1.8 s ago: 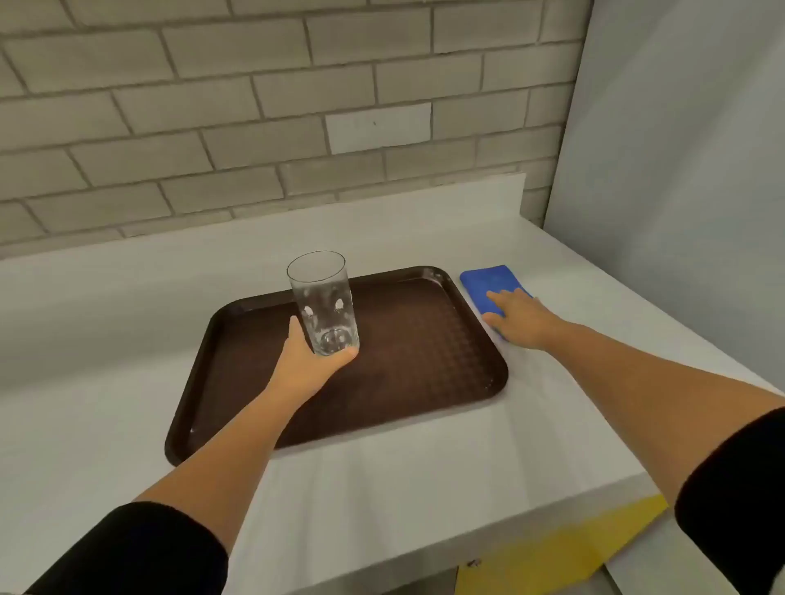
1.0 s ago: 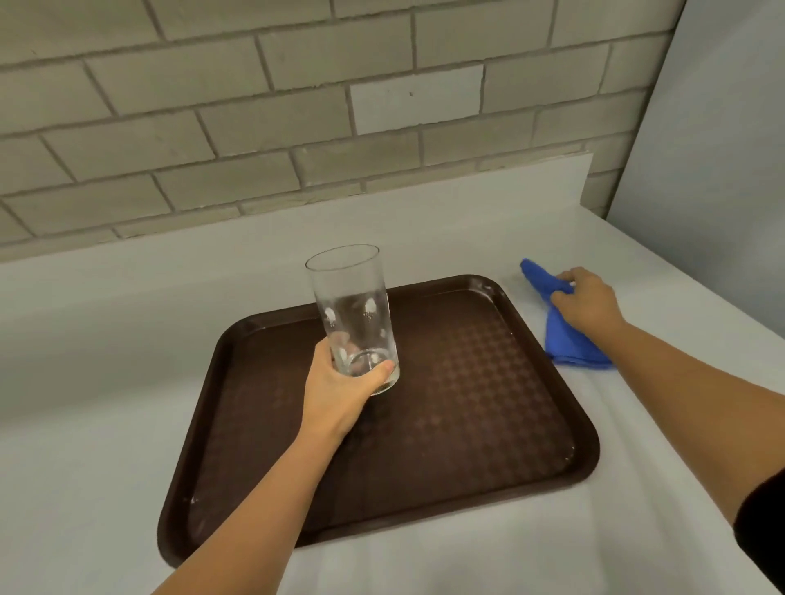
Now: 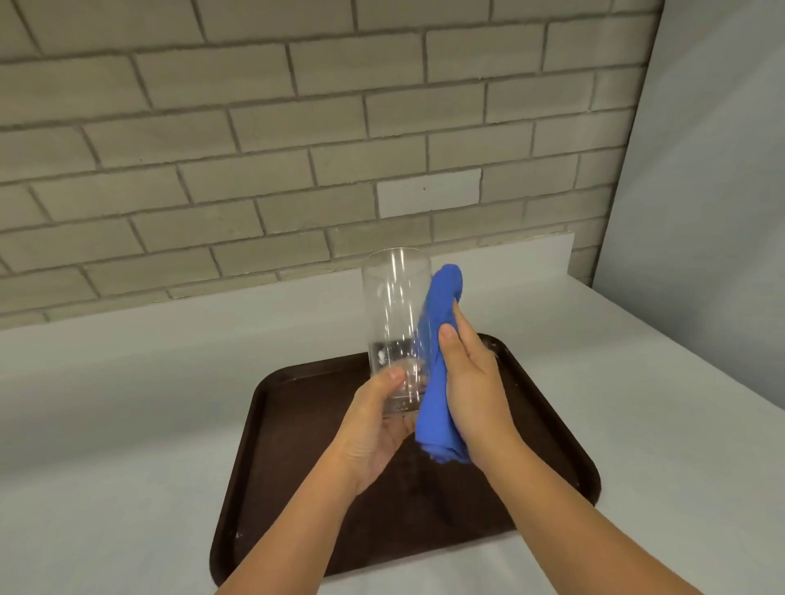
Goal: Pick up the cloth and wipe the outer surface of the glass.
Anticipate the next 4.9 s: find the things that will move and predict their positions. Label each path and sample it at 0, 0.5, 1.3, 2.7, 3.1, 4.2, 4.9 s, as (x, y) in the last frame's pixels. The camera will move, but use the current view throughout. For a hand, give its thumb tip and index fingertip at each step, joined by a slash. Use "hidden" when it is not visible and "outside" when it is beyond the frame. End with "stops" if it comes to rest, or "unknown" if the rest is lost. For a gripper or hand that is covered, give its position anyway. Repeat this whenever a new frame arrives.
clear drinking glass: (400, 331) (411, 326) (440, 281) (443, 310) (388, 288) (383, 251) (409, 254)
blue cloth: (440, 363) (444, 309) (470, 324) (464, 361) (443, 327) (429, 229) (436, 317)
left hand: (407, 373)/(441, 370) (416, 364)/(451, 375) (449, 316)/(407, 302) (466, 331)/(394, 289) (427, 315)/(383, 293) (404, 292)/(427, 273) (419, 271)/(364, 225)
right hand: (435, 324)/(436, 284) (432, 274)/(442, 223) (490, 278)/(495, 245) (483, 299)/(454, 289) (438, 280)/(448, 224) (428, 172)/(432, 126) (455, 249)/(421, 244)

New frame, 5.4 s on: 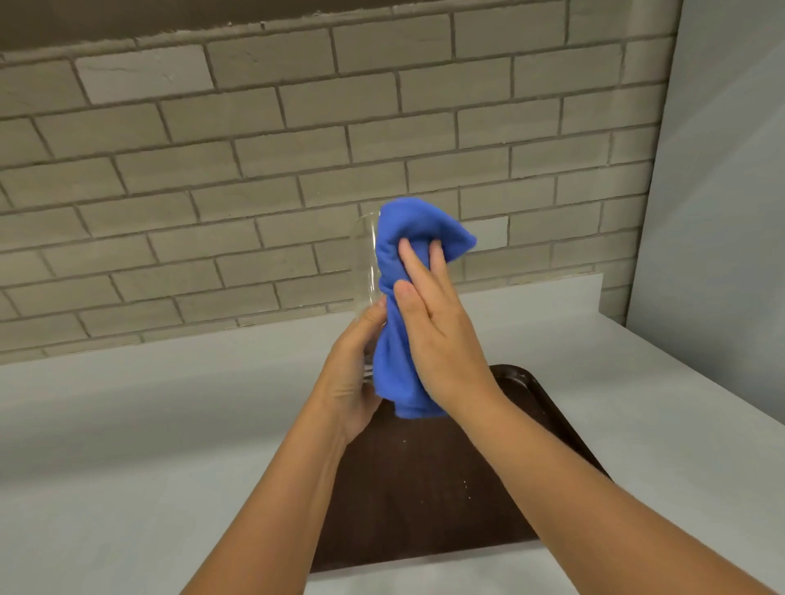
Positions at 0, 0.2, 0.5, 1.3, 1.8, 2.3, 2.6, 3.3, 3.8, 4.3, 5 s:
clear drinking glass: (383, 296) (393, 286) (405, 295) (379, 315) (360, 322) (360, 305) (373, 298) (380, 307) (394, 308) (417, 298) (384, 299)
blue cloth: (408, 304) (425, 254) (437, 334) (383, 309) (362, 315) (377, 335) (414, 291) (413, 337) (421, 272) (442, 350) (395, 315)
left hand: (397, 303)/(422, 301) (390, 291)/(427, 289) (398, 297)/(428, 296) (386, 334)/(388, 304) (351, 306)/(385, 298) (346, 289)/(395, 290) (351, 283)/(409, 285) (359, 294)/(412, 303) (373, 289)/(421, 295) (402, 271)/(399, 269) (389, 303)/(425, 299)
right hand: (400, 276)/(402, 220) (419, 218)/(425, 186) (445, 275)/(413, 276) (375, 296)/(363, 248) (362, 311)/(341, 275) (367, 315)/(365, 257) (408, 256)/(402, 224) (405, 305)/(406, 259) (411, 243)/(413, 210) (452, 297)/(426, 295) (385, 294)/(387, 240)

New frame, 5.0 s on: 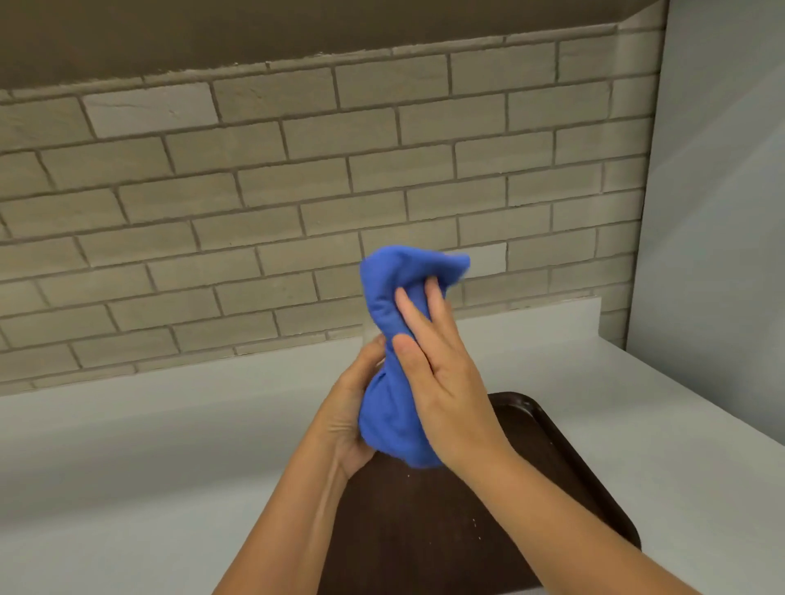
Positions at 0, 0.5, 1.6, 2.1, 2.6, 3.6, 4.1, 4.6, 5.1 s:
clear drinking glass: (392, 335) (385, 313) (386, 317) (416, 332) (400, 334) (404, 334) (409, 334) (422, 339) (407, 338)
blue cloth: (405, 352) (424, 364) (415, 291) (450, 345) (438, 348) (412, 316) (452, 379) (462, 386) (447, 346)
left hand: (398, 339)/(434, 334) (400, 322)/(427, 320) (382, 318)/(426, 314) (413, 325)/(436, 336) (430, 337)/(386, 317) (400, 323)/(436, 313) (407, 329)/(445, 340) (450, 333)/(426, 333) (426, 341)/(436, 338)
right hand: (394, 330)/(397, 277) (422, 313)/(419, 286) (407, 255)/(413, 206) (452, 300)/(449, 269) (436, 315)/(434, 274) (396, 296)/(395, 245) (444, 334)/(441, 293) (457, 344)/(465, 292) (445, 298)/(432, 276)

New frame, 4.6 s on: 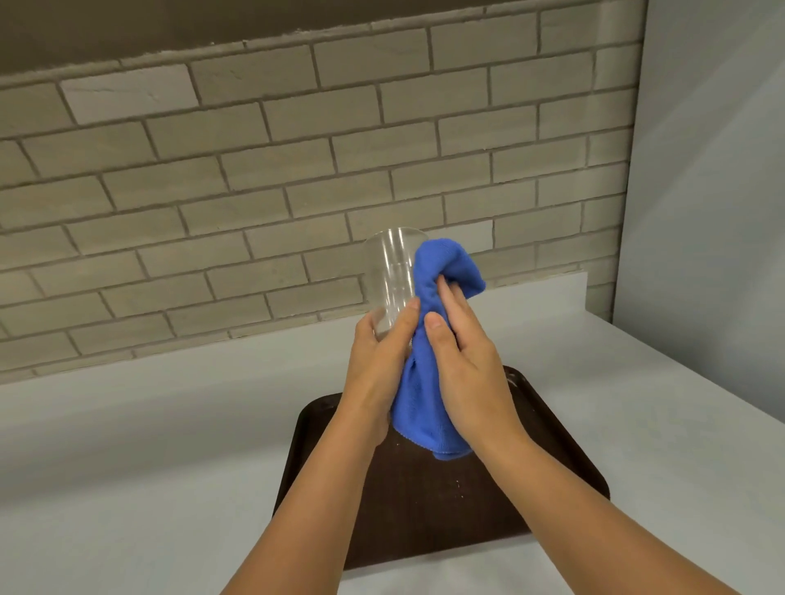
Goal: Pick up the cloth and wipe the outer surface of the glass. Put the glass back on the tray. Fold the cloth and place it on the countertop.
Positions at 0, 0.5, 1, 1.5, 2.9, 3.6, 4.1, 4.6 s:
clear drinking glass: (399, 309) (383, 309) (379, 344) (417, 407) (411, 401) stops
blue cloth: (433, 350) (421, 315) (488, 351) (528, 364) (494, 350) (580, 328) (645, 363) (602, 416)
left hand: (422, 302)/(405, 305) (400, 309)/(414, 309) (400, 345)/(356, 327) (446, 427)/(402, 391) (508, 298)/(509, 297) (561, 288)/(536, 279) (619, 336)/(596, 319) (553, 369)/(552, 373)
right hand: (427, 311)/(435, 262) (417, 269)/(407, 249) (493, 303)/(473, 306) (541, 319)/(514, 326) (523, 303)/(517, 290) (590, 271)/(600, 260) (662, 324)/(645, 316) (592, 373)/(588, 369)

